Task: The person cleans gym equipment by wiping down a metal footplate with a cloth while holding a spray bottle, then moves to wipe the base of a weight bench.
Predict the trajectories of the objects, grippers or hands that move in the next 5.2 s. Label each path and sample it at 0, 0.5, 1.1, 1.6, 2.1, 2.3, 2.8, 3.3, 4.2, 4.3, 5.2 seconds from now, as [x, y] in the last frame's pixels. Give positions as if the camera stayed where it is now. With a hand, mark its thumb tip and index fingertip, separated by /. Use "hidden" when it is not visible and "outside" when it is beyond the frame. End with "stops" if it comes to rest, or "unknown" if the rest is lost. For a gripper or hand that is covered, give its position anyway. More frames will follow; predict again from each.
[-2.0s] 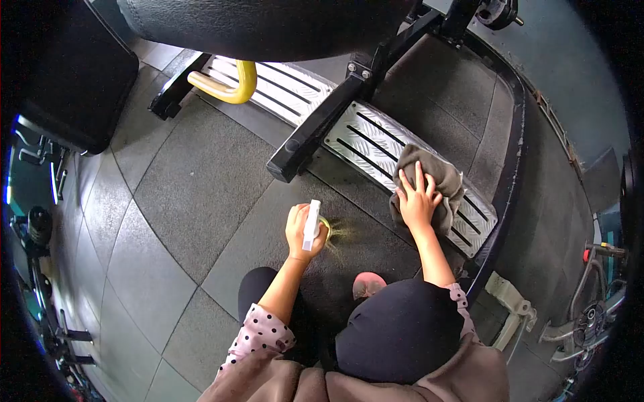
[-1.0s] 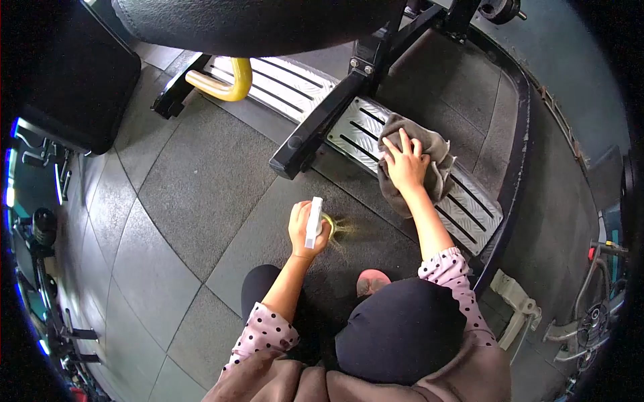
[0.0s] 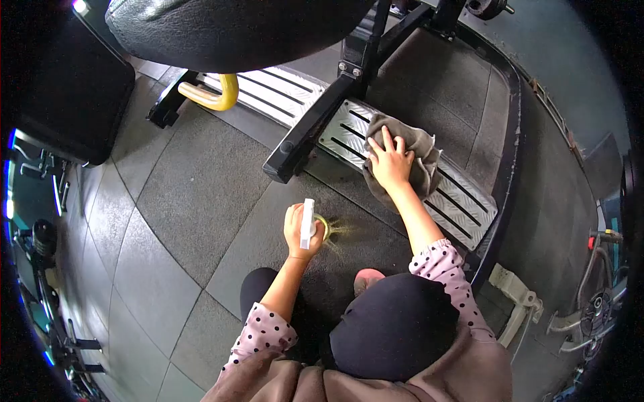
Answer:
gray-brown cloth: [401, 158] [436, 184] [423, 165] [422, 169] [420, 170] [418, 168] [419, 168] [440, 193] [424, 176] stops
right hand: [372, 156]/[372, 142] [409, 184]/[411, 167] [393, 166]/[396, 149] [393, 166]/[396, 150] [390, 162]/[393, 146] [390, 155]/[393, 142] [391, 158]/[393, 143] [413, 188]/[415, 172] [396, 169]/[399, 158] [392, 169]/[395, 158] [399, 166]/[402, 156]

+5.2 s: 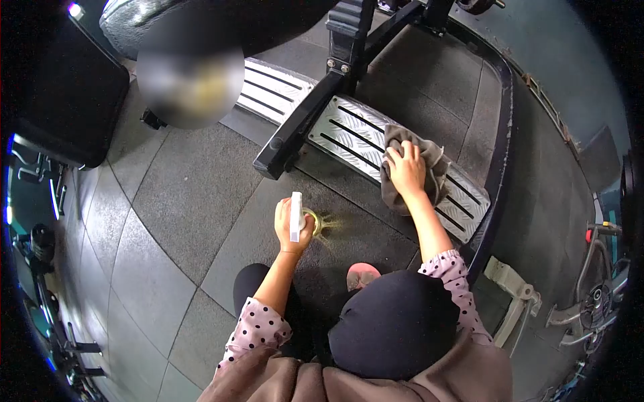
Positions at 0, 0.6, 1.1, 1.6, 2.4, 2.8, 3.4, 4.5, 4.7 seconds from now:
gray-brown cloth: [415, 167] [423, 170] [422, 169] [422, 171] [423, 173] [422, 173] [422, 171] [421, 171] [427, 172]
right hand: [388, 160]/[390, 149] [398, 161]/[403, 152] [398, 160]/[401, 150] [397, 161]/[402, 153] [400, 164]/[404, 155] [397, 166]/[401, 157] [396, 165]/[400, 155] [394, 168]/[396, 155] [402, 168]/[403, 155]

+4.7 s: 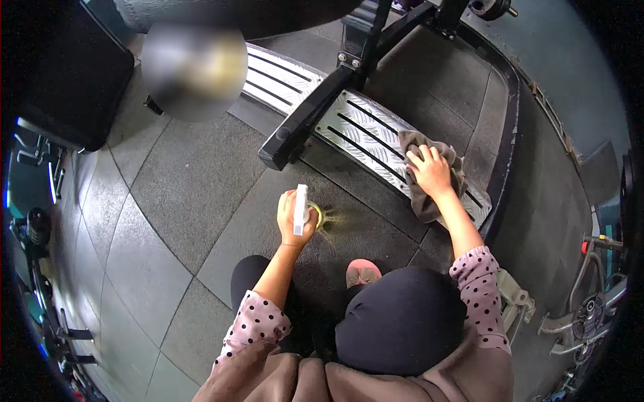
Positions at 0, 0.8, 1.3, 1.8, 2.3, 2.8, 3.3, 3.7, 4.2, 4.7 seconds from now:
gray-brown cloth: [433, 172] [431, 172] [433, 173] [435, 171] [430, 168] [428, 168] [430, 167] [429, 167] [431, 170] [454, 194]
right hand: [408, 166]/[409, 153] [405, 167]/[405, 154] [410, 166]/[410, 153] [412, 168]/[410, 154] [409, 167]/[406, 154] [407, 167]/[403, 154] [409, 167]/[405, 154] [407, 167]/[403, 154] [408, 166]/[406, 153] [427, 200]/[429, 183]

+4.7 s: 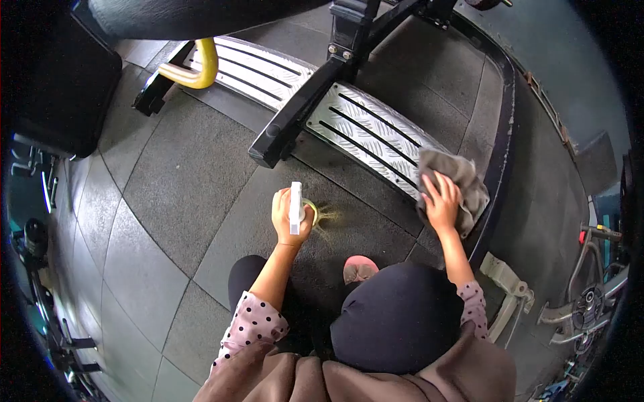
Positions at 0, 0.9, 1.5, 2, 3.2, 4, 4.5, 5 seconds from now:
gray-brown cloth: [451, 187] [456, 195] [456, 190] [457, 192] [374, 117] [450, 169] [371, 112] [475, 199]
right hand: [424, 193]/[425, 176] [429, 193]/[435, 177] [429, 182]/[435, 166] [430, 185]/[436, 169] [340, 96]/[346, 84] [435, 144]/[441, 139] [347, 87]/[353, 82] [474, 171]/[479, 168]

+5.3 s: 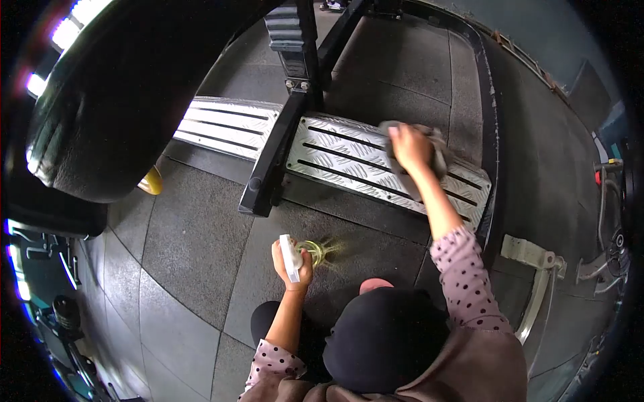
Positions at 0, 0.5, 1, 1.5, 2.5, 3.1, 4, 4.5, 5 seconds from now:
gray-brown cloth: [416, 155] [350, 135] [473, 184] [405, 155] [468, 194] [360, 161] [429, 189] [438, 214] [329, 170]
right hand: [392, 128]/[399, 131] [321, 111]/[328, 106] [457, 154]/[461, 148] [373, 166]/[376, 150] [448, 185]/[455, 178] [331, 181]/[331, 165] [402, 190]/[410, 181] [411, 218]/[416, 205] [297, 180]/[298, 169]

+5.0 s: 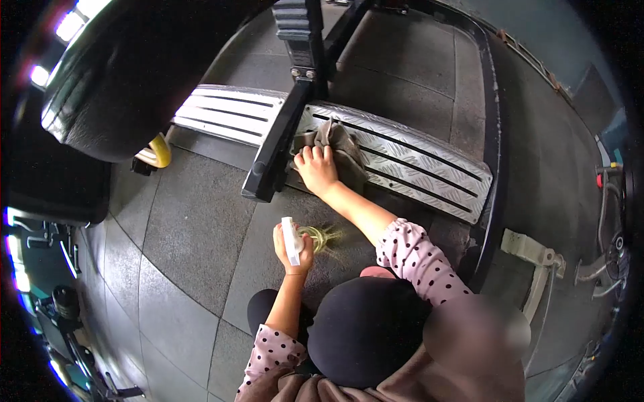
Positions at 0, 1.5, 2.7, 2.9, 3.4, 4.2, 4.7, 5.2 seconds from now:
gray-brown cloth: [332, 157] [518, 254] [504, 178] [505, 206] [499, 225] [478, 253] [501, 186] [473, 185]
spray bottle with white nozzle: [300, 241] [283, 272] [310, 277] [301, 276] [324, 265] [293, 284] [318, 260] [339, 215]
left hand: [303, 235]/[291, 223] [286, 262]/[274, 249] [317, 283]/[316, 264] [313, 281]/[309, 264] [328, 266]/[329, 246] [302, 286]/[297, 269] [325, 258]/[319, 241] [341, 214]/[338, 198]
right hand: [300, 165]/[301, 155] [531, 248]/[516, 230] [493, 164]/[507, 156] [484, 217]/[497, 194] [476, 229]/[485, 216] [447, 268]/[450, 263] [515, 166]/[513, 155] [441, 195]/[457, 177]

